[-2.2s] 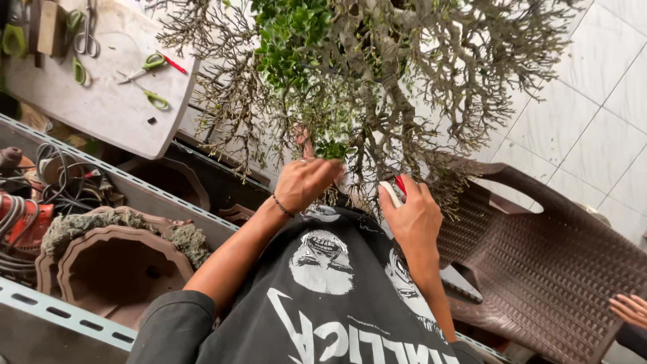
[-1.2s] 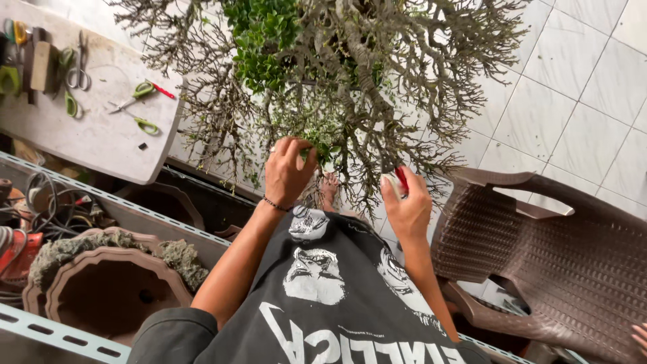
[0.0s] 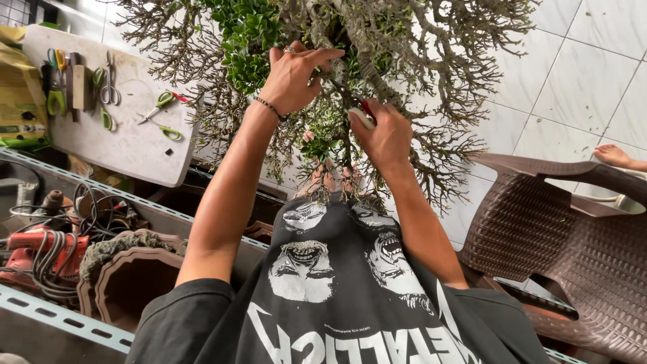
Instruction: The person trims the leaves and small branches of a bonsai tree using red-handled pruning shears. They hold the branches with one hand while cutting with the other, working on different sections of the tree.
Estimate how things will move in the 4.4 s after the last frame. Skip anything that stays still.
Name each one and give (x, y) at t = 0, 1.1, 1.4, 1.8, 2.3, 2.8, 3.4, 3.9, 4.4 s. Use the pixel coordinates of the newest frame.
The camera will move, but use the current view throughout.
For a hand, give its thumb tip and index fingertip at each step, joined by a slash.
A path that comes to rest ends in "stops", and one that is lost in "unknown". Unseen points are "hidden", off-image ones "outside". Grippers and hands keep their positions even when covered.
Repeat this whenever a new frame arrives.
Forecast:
red-and-white-handled pruning shears: (358, 108) (362, 92) (368, 92) (361, 91) (383, 104) (374, 169) (360, 165) (370, 165) (353, 163)
left hand: (312, 79)/(340, 51) (311, 77)/(337, 50) (313, 77)/(338, 49) (311, 77)/(337, 49) (278, 75)/(283, 64) (293, 149)/(294, 141) (317, 161)/(308, 153) stops
right hand: (351, 110)/(366, 109) (349, 103)/(370, 88) (359, 104)/(381, 82) (349, 102)/(369, 87) (373, 113)/(397, 96) (368, 178)/(383, 154) (357, 177)/(365, 150) (366, 174)/(378, 153) (348, 175)/(361, 150)

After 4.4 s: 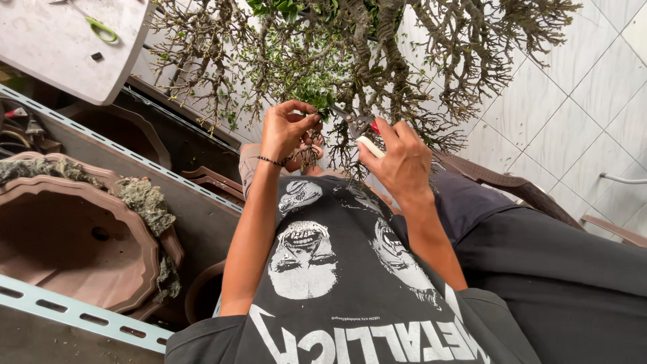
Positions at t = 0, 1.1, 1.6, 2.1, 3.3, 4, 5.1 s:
red-and-white-handled pruning shears: (366, 132) (351, 156) (349, 153) (349, 152) (348, 156) (345, 159) (350, 163)
left hand: (319, 118)/(316, 112) (312, 109)/(309, 106) (311, 101)/(308, 98) (312, 112)/(309, 100) (314, 117)/(310, 104) (314, 119)/(311, 104) (314, 102)/(312, 96)
right hand: (358, 145)/(378, 120) (362, 150)/(346, 168) (362, 143)/(340, 162) (364, 143)/(342, 163) (355, 151)/(347, 168) (348, 157)/(343, 173) (352, 162)/(350, 179)

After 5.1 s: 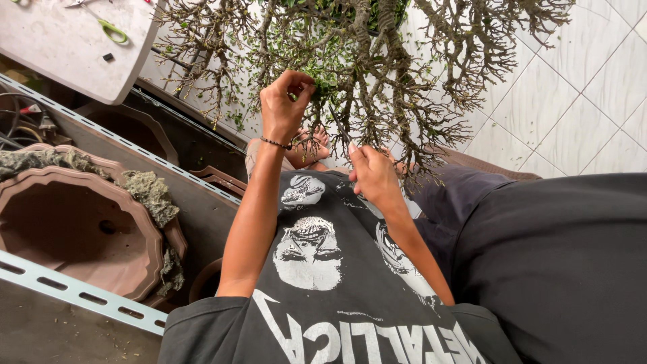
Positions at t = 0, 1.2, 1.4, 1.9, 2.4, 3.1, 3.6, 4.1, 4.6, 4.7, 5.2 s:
right hand: (351, 148)/(350, 166) (344, 141)/(338, 159) stops

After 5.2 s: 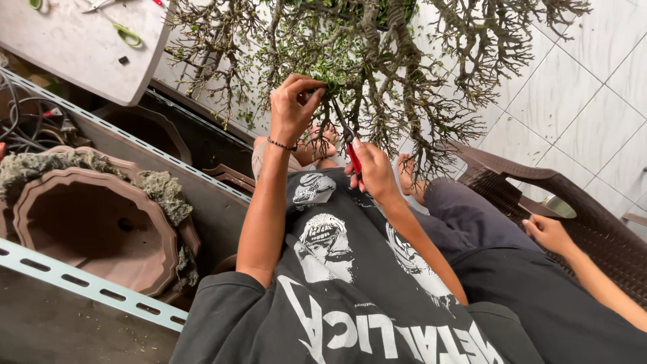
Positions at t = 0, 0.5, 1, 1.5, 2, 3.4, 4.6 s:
right hand: (356, 140)/(347, 155) (355, 140)/(342, 154) (354, 136)/(339, 153) (352, 130)/(334, 148) (360, 136)/(336, 159) (362, 131)/(344, 151) (359, 129)/(339, 150)

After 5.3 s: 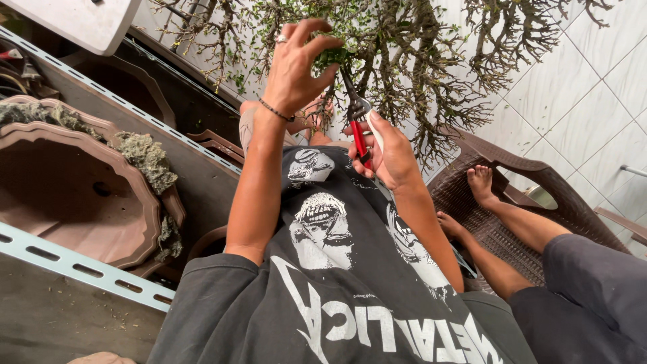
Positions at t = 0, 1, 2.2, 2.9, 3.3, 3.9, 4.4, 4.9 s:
left hand: (337, 65)/(339, 44) (331, 56)/(334, 50) (331, 56)/(337, 50) (327, 56)/(335, 46) (327, 57)/(334, 48) (327, 59)/(326, 55) stops
right hand: (371, 114)/(347, 133) (376, 102)/(347, 126) (369, 99)/(350, 122) (367, 106)/(355, 124) (365, 106)/(354, 124) (367, 113)/(346, 134) (367, 108)/(341, 130) (362, 106)/(343, 125)

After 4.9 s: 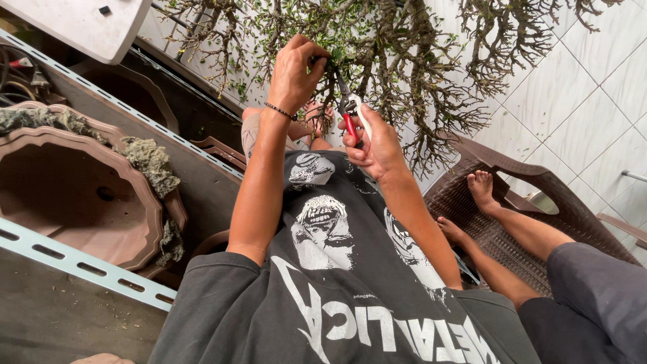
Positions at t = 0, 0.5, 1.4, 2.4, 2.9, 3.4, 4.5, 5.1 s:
red-and-white-handled pruning shears: (350, 112) (350, 109) (351, 107) (352, 112) (353, 114) (350, 114) (357, 102) (364, 101)
right hand: (360, 108)/(343, 127) (363, 104)/(337, 125) (366, 102)/(336, 123) (364, 107)/(339, 129) (362, 109)/(341, 131) (358, 107)/(341, 130) (347, 111)/(372, 109) (354, 105)/(375, 94)

